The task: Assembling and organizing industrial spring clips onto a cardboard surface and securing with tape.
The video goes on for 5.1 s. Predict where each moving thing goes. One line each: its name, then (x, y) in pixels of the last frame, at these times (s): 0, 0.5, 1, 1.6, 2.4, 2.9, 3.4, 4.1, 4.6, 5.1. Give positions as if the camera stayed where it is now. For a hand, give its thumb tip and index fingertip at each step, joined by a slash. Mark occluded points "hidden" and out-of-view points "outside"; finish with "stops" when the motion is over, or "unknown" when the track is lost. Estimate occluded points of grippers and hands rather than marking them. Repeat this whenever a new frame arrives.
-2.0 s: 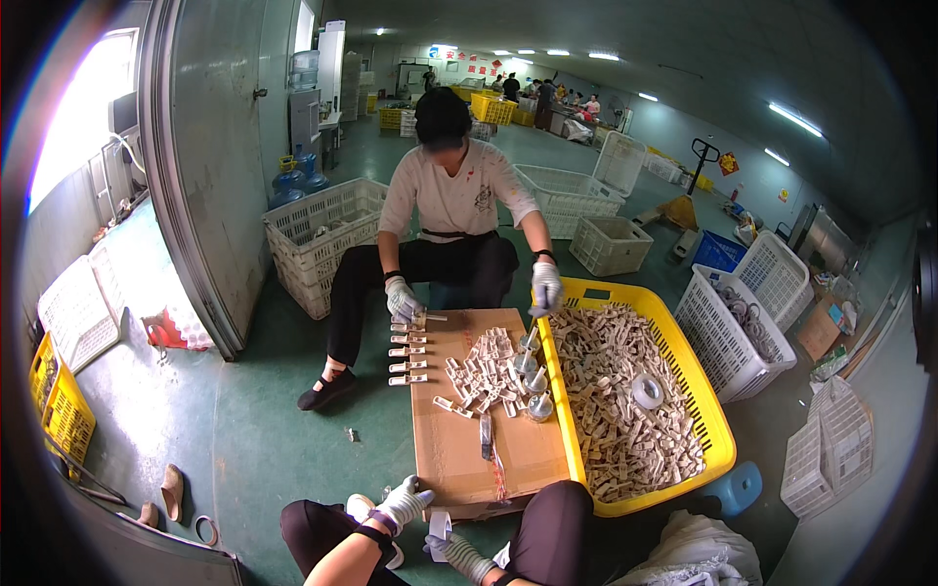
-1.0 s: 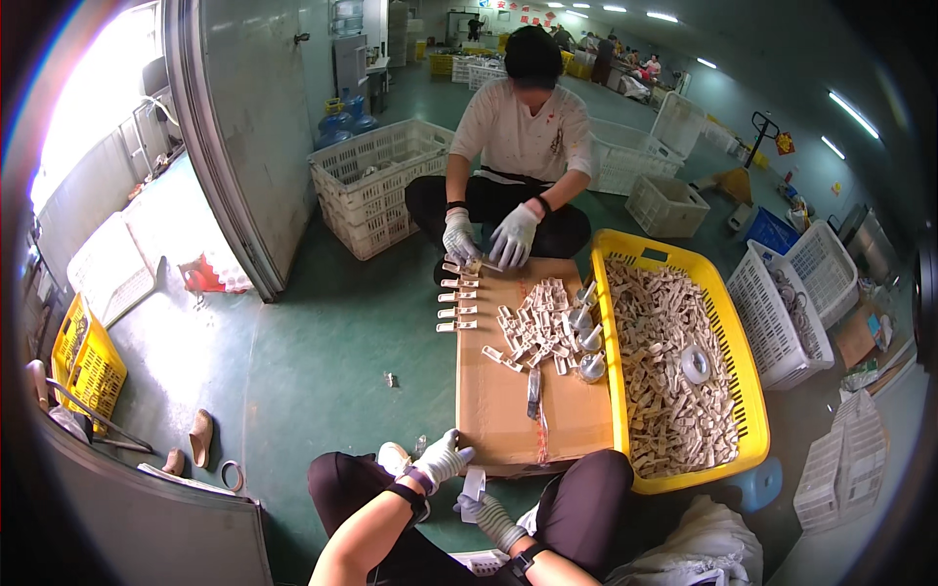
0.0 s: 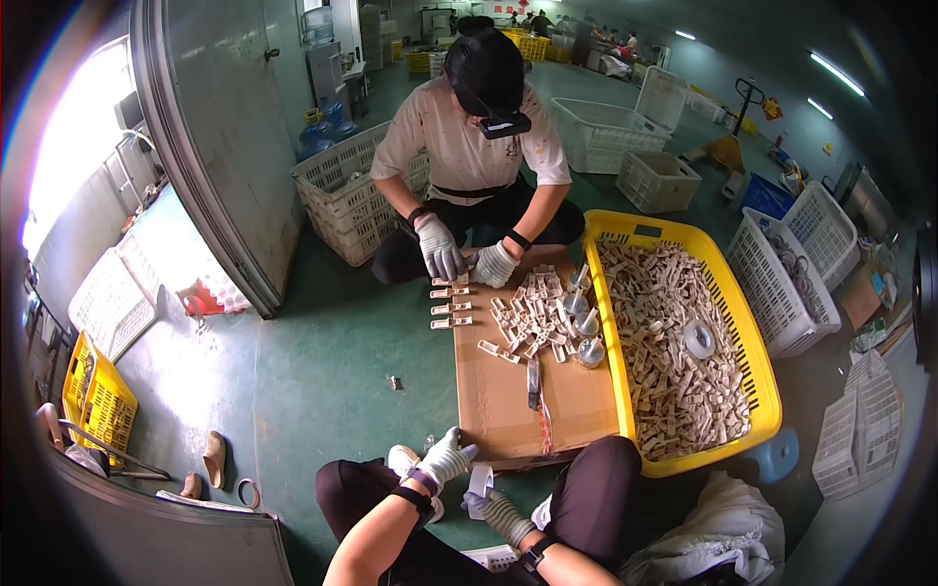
roll of clear tape: (479, 482) (480, 481) (480, 481) (480, 483) (489, 518) (491, 520) (493, 523) (487, 506) stops
small dark cutter: (533, 382) (533, 382) (533, 382) (533, 382) (533, 382) (533, 382) (533, 382) (533, 382) (533, 382) (534, 403)
left hand: (476, 450)/(458, 430) (476, 449)/(458, 430) (478, 450)/(460, 431) (477, 449)/(460, 431) (477, 502)/(489, 483) (495, 504)/(499, 492) (495, 511)/(499, 491) (493, 490)/(492, 474) stops

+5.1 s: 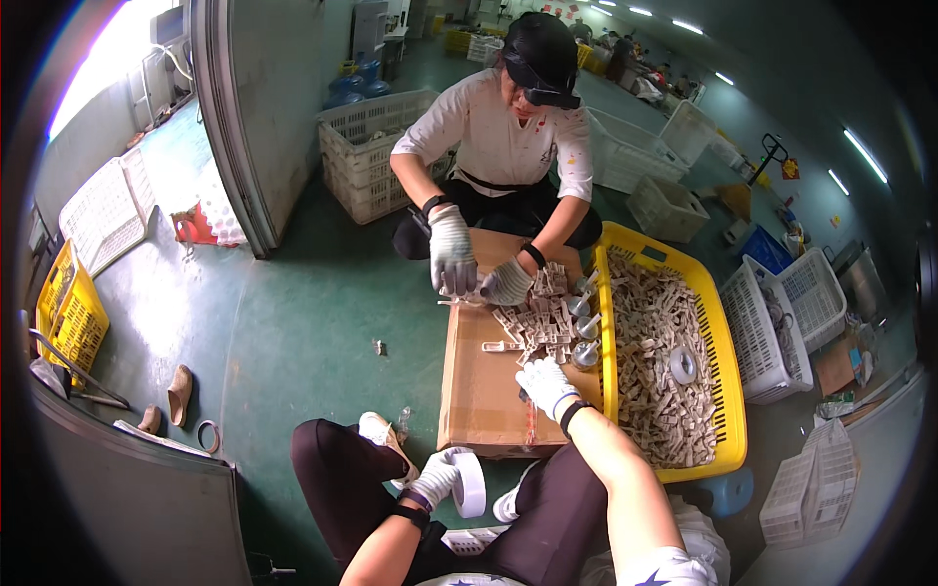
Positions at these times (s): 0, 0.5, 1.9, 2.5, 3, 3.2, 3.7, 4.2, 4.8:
roll of clear tape: (466, 482) (468, 485) (475, 489) (452, 495) (434, 493) (433, 497) (435, 502) (439, 502) (468, 426)
small dark cutter: (523, 393) (526, 391) (459, 442) (491, 412) (515, 388) (506, 388) (496, 392) (499, 394) (536, 380)
left hand: (471, 466)/(470, 455) (472, 468)/(472, 457) (476, 473)/(477, 461) (451, 478)/(455, 465) (438, 476)/(438, 466) (433, 480)/(436, 470) (432, 489)/(440, 478) (435, 489)/(442, 476) (473, 412)/(468, 388)
right hand: (528, 384)/(527, 382) (534, 387)/(533, 381) (474, 439)/(479, 438) (493, 436)/(492, 432) (509, 397)/(512, 391) (504, 391)/(505, 391) (493, 399)/(492, 400) (495, 401)/(496, 403) (523, 390)/(513, 386)

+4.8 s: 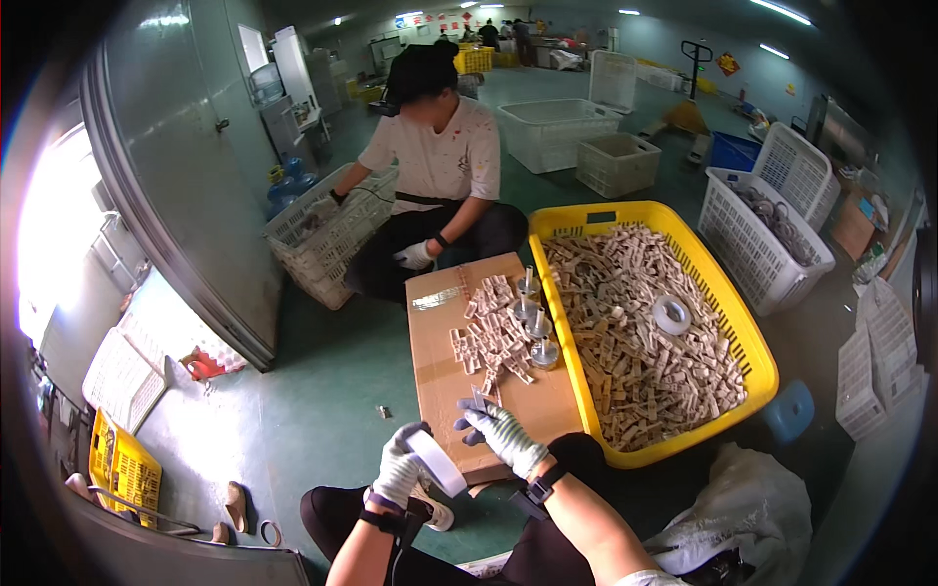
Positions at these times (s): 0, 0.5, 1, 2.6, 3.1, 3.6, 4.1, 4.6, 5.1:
roll of clear tape: (435, 461) (442, 423) (458, 405) (460, 413) (459, 405) (446, 430) (450, 525) (466, 527) (458, 520)
small dark cutter: (479, 401) (459, 398) hidden hidden hidden hidden hidden hidden hidden
left hand: (434, 449)/(425, 429) (438, 409)/(437, 380) (445, 356)/(452, 354) (411, 313)/(383, 307) (408, 312)/(405, 314) (399, 324)/(383, 330) (439, 467)/(434, 460) (448, 466)/(434, 452) (448, 466)/(436, 454)
right hand: (469, 415)/(462, 413) (465, 403)/(444, 411) (479, 395)/(454, 392) (466, 456)/(453, 435) (464, 441)/(452, 431) (447, 468)/(441, 454) (448, 545)/(448, 533) (464, 544)/(465, 537) (452, 534)/(457, 529)

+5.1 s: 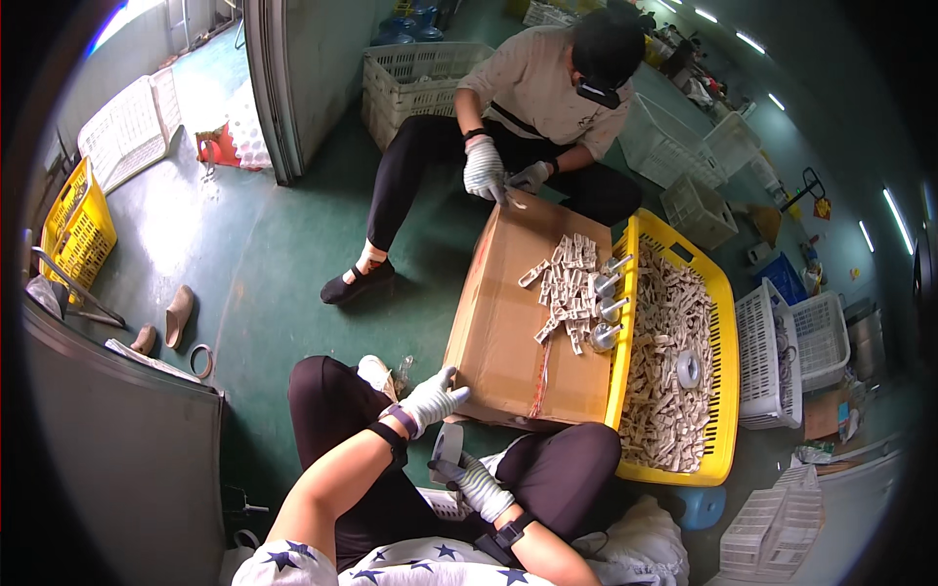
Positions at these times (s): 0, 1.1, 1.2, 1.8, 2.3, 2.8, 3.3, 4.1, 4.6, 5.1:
roll of clear tape: (447, 450) (444, 448) (446, 444) (443, 429) (439, 423) (435, 422) (441, 428) stops
right hand: (438, 463)/(438, 458) (438, 456)/(432, 456) (437, 453)/(432, 453) (433, 442)/(429, 438) (425, 433)/(423, 435) (424, 433)/(423, 435) (435, 430)/(430, 433) stops

